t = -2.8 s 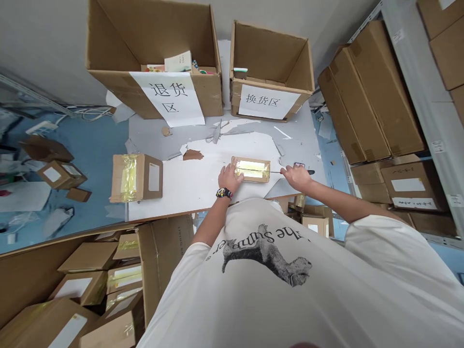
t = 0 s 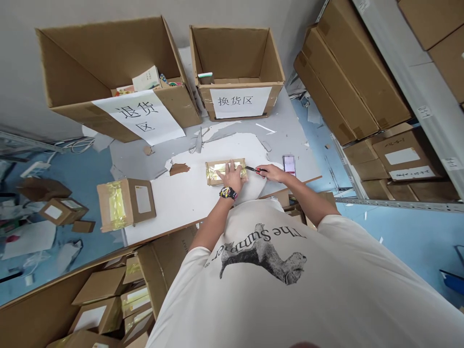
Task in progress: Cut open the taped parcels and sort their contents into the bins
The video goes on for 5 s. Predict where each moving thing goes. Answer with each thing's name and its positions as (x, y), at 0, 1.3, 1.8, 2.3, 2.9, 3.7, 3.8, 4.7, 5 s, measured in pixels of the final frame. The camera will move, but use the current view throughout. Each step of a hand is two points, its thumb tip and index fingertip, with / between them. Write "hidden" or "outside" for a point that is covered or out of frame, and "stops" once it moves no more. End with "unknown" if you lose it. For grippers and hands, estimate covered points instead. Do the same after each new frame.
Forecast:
red and black utility knife: (257, 171) (259, 171) (248, 164) (258, 168) (254, 170) stops
left hand: (245, 179)/(244, 168) (241, 183)/(241, 170) (234, 173)/(235, 164) (234, 168)/(235, 159) (234, 166)/(236, 159) (235, 166)/(237, 159) (235, 166)/(237, 159) (238, 170)/(239, 159) (239, 167)/(240, 158)
right hand: (259, 176)/(256, 174) (258, 173)/(255, 172) (244, 173)/(246, 166) (260, 172)/(256, 164) (260, 174)/(254, 167) (260, 171)/(254, 165) (261, 170)/(254, 165) (261, 173)/(256, 172) (262, 175)/(257, 173)

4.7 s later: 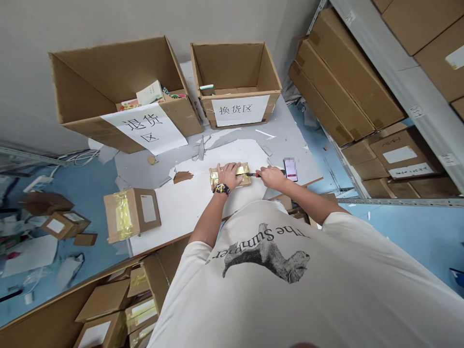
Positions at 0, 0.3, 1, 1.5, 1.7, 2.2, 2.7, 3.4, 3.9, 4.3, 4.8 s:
small flat cardboard parcel with yellow tape: (231, 177) (230, 176) (231, 176) (230, 176) (231, 176) (231, 176) (234, 176) (243, 175) stops
red and black utility knife: (255, 175) (257, 175) (255, 176) (254, 177) (256, 175) (259, 169) (269, 169) (247, 177) (213, 185) stops
left hand: (241, 175)/(241, 164) (242, 172)/(242, 163) (243, 170)/(243, 163) (243, 170)/(243, 163) (243, 170)/(243, 164) (241, 166)/(242, 164) (234, 176)/(230, 166) (239, 181)/(236, 174) (213, 184)/(214, 187) (218, 185)/(214, 185) (214, 186)/(216, 192)
right hand: (264, 177)/(259, 176) (265, 179)/(259, 177) (258, 181)/(254, 172) (257, 182)/(254, 173) (260, 180)/(256, 171) (263, 174)/(258, 165) (265, 172)/(265, 164) (239, 171)/(240, 165) (239, 186)/(234, 178) (236, 186)/(235, 177) (235, 185)/(235, 177)

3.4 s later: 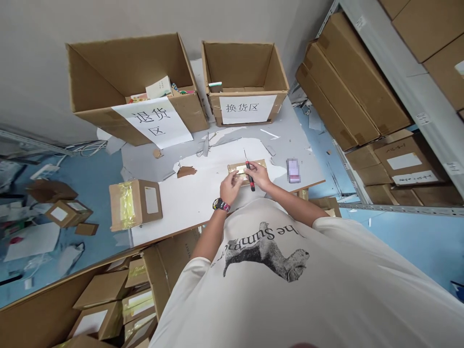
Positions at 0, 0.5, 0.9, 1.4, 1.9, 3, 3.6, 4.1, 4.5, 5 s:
red and black utility knife: (250, 175) (215, 181) (218, 180) (217, 181) (218, 185) (208, 189) (217, 191) (224, 187) stops
left hand: (242, 179)/(240, 172) (216, 180)/(217, 183) (221, 182)/(217, 181) (217, 182)/(218, 188) (219, 192)/(214, 183) (201, 192)/(205, 187) (215, 197)/(216, 192) (221, 194)/(224, 187) (220, 195)/(222, 188) (222, 193)/(225, 185)
right hand: (242, 168)/(244, 163) (242, 183)/(237, 175) (238, 183)/(238, 174) (238, 182)/(238, 174) (237, 183)/(235, 174) (241, 175)/(234, 165) stops

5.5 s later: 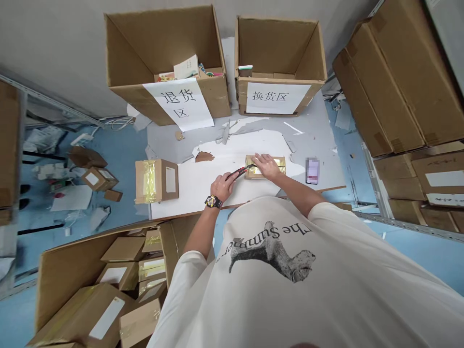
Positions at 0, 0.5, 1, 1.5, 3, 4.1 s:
red and black utility knife: (237, 173) (235, 172) (231, 173) (229, 175) (237, 169) (226, 173)
left hand: (233, 182)/(237, 174) (230, 181)/(234, 174) (226, 179)/(231, 173) (224, 182)/(229, 176) (226, 174)/(236, 170) (223, 182)/(221, 174)
right hand: (257, 165)/(251, 159) (259, 161)/(253, 157) (256, 163)/(251, 157) (254, 164)/(249, 157) (257, 170)/(249, 166) (276, 179)/(275, 170)

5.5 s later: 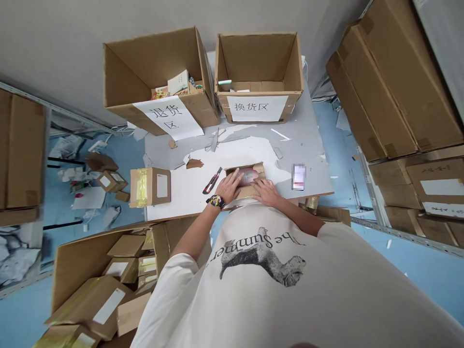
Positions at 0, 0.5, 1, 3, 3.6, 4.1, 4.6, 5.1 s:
left hand: (238, 189)/(243, 174) (238, 188)/(238, 162) (236, 180)/(240, 163) unknown
right hand: (251, 195)/(249, 183) (250, 180)/(247, 178) (263, 172)/(259, 161) (263, 175)/(259, 160) (263, 175)/(260, 161) (263, 174)/(261, 160) (262, 174)/(261, 160) (259, 168)/(251, 162)

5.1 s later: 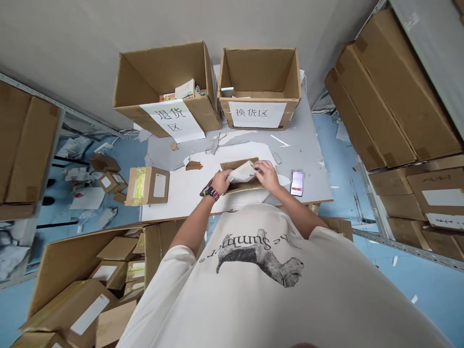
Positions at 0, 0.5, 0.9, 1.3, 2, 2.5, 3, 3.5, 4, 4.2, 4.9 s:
small colorful picture book: hidden hidden hidden hidden (270, 151) (251, 151) (248, 163) (243, 160) (245, 166) (247, 160) (244, 160)
translucent white wrapping sleeve: (242, 173) (242, 177) (241, 175) (242, 174) (245, 182) (230, 194) stops
left hand: (230, 177)/(236, 173) (231, 176)/(237, 173) (231, 174)/(237, 172) (230, 172)/(235, 172) (235, 179)/(235, 167) (232, 150)/(229, 139) (227, 157)/(227, 154) (221, 164)/(222, 162) (220, 158)/(220, 151) (223, 157)/(222, 152) (219, 158)/(217, 155)

